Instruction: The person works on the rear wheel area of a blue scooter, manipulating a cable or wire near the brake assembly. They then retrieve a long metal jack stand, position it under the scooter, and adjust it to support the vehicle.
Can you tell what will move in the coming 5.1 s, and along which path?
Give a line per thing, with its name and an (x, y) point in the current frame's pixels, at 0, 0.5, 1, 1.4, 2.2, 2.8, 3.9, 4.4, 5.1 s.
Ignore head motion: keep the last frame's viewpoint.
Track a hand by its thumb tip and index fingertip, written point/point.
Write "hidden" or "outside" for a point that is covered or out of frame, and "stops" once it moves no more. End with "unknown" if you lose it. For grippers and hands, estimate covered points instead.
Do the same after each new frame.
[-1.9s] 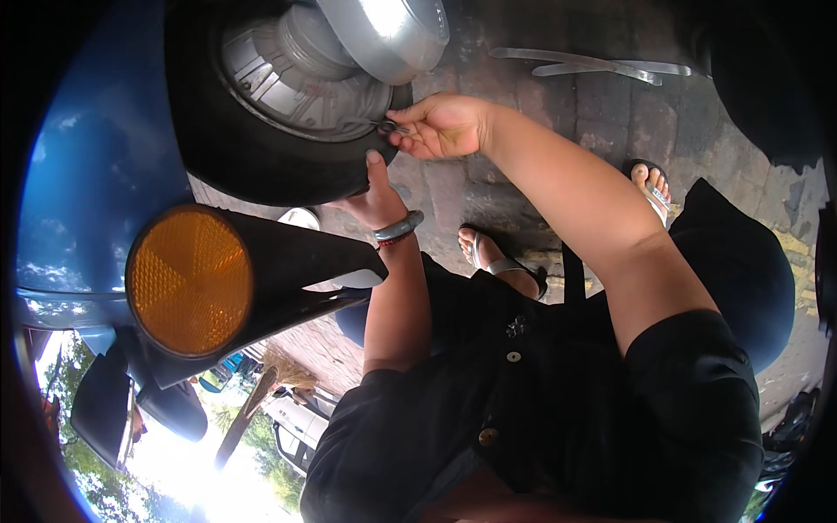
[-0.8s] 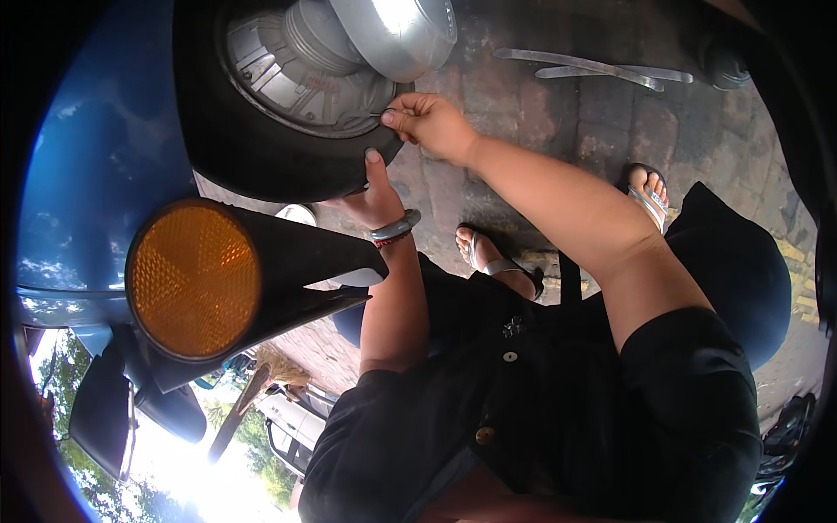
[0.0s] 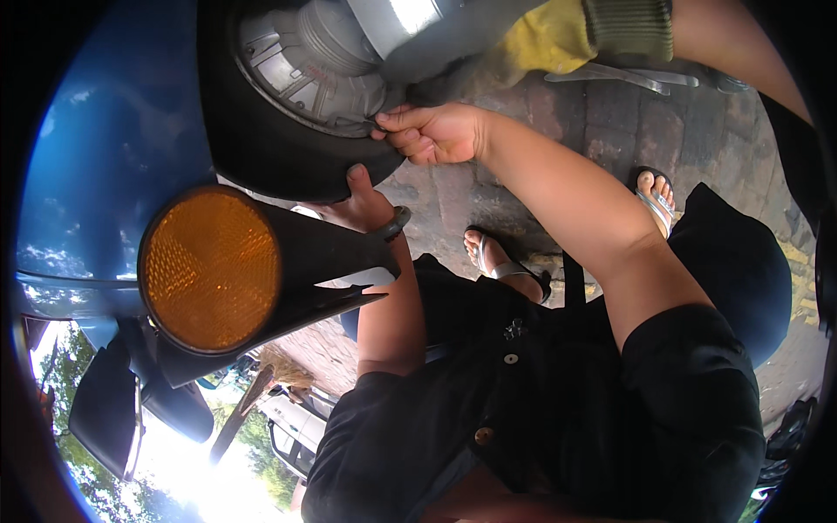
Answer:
small metal valve key tool: (375, 123) (378, 123) (380, 124) (383, 124) stops
left hand: (359, 167)/(293, 169) (353, 157)/(299, 161) (356, 152)/(315, 154) (354, 156)/(322, 143) (358, 153)/(317, 147) (361, 150)/(324, 146) (360, 150)/(310, 155) (356, 153)/(317, 150) (360, 153)/(307, 157)
right hand: (379, 115)/(379, 139) (378, 122)/(379, 125) (378, 125)/(383, 132) (376, 126)/(381, 133) (393, 110)/(390, 120) (395, 113)/(396, 127) (393, 113)/(394, 123) (394, 111)/(392, 121) (382, 128)/(382, 125)

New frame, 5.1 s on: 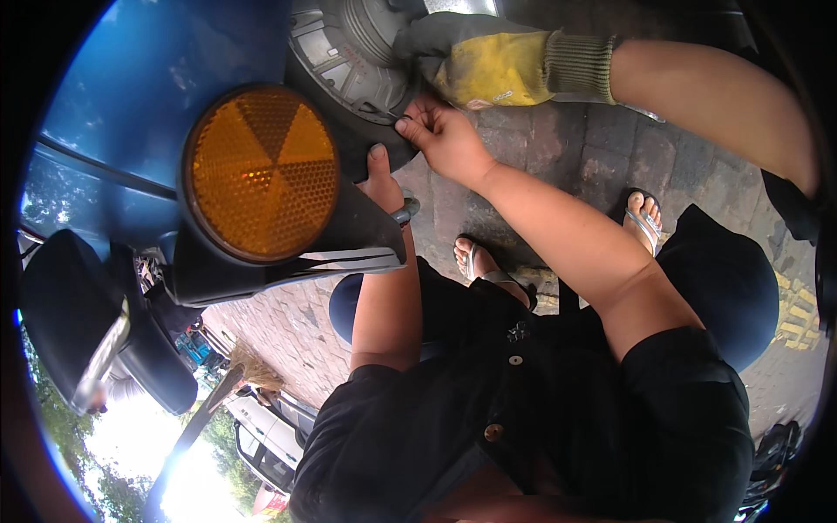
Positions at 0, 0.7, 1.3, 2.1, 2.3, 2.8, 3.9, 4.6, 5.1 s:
left hand: (381, 141)/(321, 142) (381, 139)/(331, 139) (381, 137)/(329, 139) (378, 142)/(337, 132) (377, 138)/(332, 141) (377, 140)/(326, 145) (378, 137)/(333, 145) (376, 141)/(328, 140) (379, 138)/(325, 142)
right hand: (397, 125)/(397, 122) (401, 126)/(407, 120) (404, 124)/(408, 115) (395, 118)/(399, 126) (394, 119)/(402, 123) (398, 118)/(405, 124) (400, 124)/(405, 109) (399, 122)/(408, 118) (399, 121)/(409, 110)

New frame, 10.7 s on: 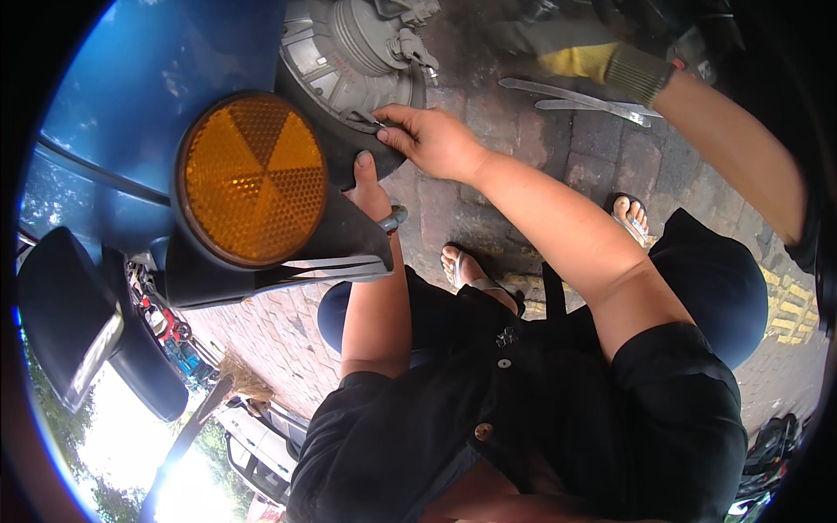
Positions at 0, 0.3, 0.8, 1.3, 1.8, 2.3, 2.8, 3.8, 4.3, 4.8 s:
small metal valve key tool: (379, 126) (378, 124) (450, 128) (523, 143) (541, 157) stops
left hand: (362, 152)/(327, 140) (362, 152)/(326, 141) (370, 146)/(302, 154) (380, 143)/(301, 154) (382, 145)/(308, 144) (400, 154)/(347, 133) (394, 150)/(339, 135) (381, 149)/(322, 151) (422, 82)/(433, 85) (422, 75)/(435, 78)
right hand: (383, 133)/(384, 121) (385, 127)/(386, 120) (454, 131)/(455, 129) (523, 145)/(526, 140) (425, 157)/(417, 131) (390, 177)/(361, 145) (395, 171)/(363, 143) (467, 116)/(464, 121) (490, 81)/(491, 75) (580, 113)/(582, 99)

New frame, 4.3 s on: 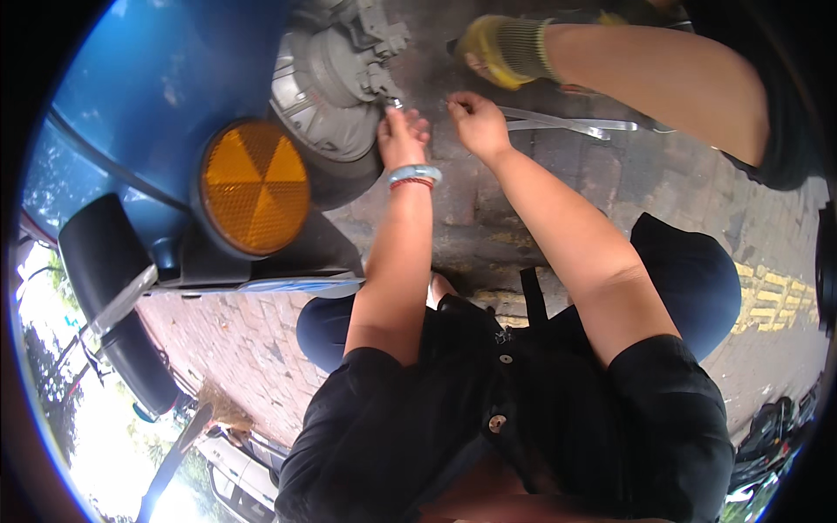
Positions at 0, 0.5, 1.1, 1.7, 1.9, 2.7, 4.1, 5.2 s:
long flat metal tire lever: (543, 119) (538, 124) (476, 208) (452, 216) (517, 174) (533, 209) hidden hidden
left hand: (391, 108)/(402, 112) (391, 102)/(403, 105) (478, 199)/(475, 203) (477, 242)/(466, 229) (497, 249)/(474, 219) (525, 302)/(508, 258) unknown
right hand: (455, 106)/(456, 100) (542, 132)/(544, 119) (472, 204)/(470, 203) (440, 206)/(450, 202) (517, 179)/(516, 173) (544, 216)/(542, 208) unknown

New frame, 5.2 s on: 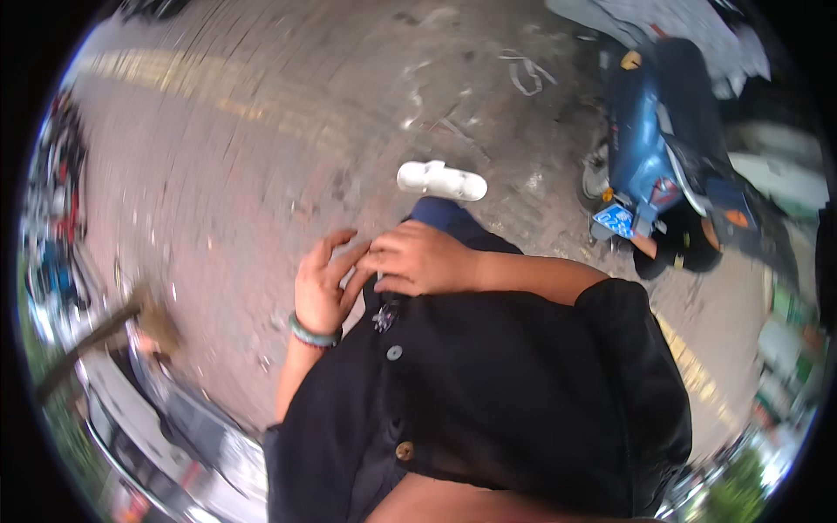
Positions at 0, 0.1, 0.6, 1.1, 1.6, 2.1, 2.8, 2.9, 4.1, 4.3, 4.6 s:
left hand: (369, 269)/(367, 245) (343, 232)/(344, 208) (253, 41)/(260, 27) outside unknown
right hand: (386, 288)/(373, 268) (354, 252)/(349, 234) (251, 45)/(259, 39) outside unknown

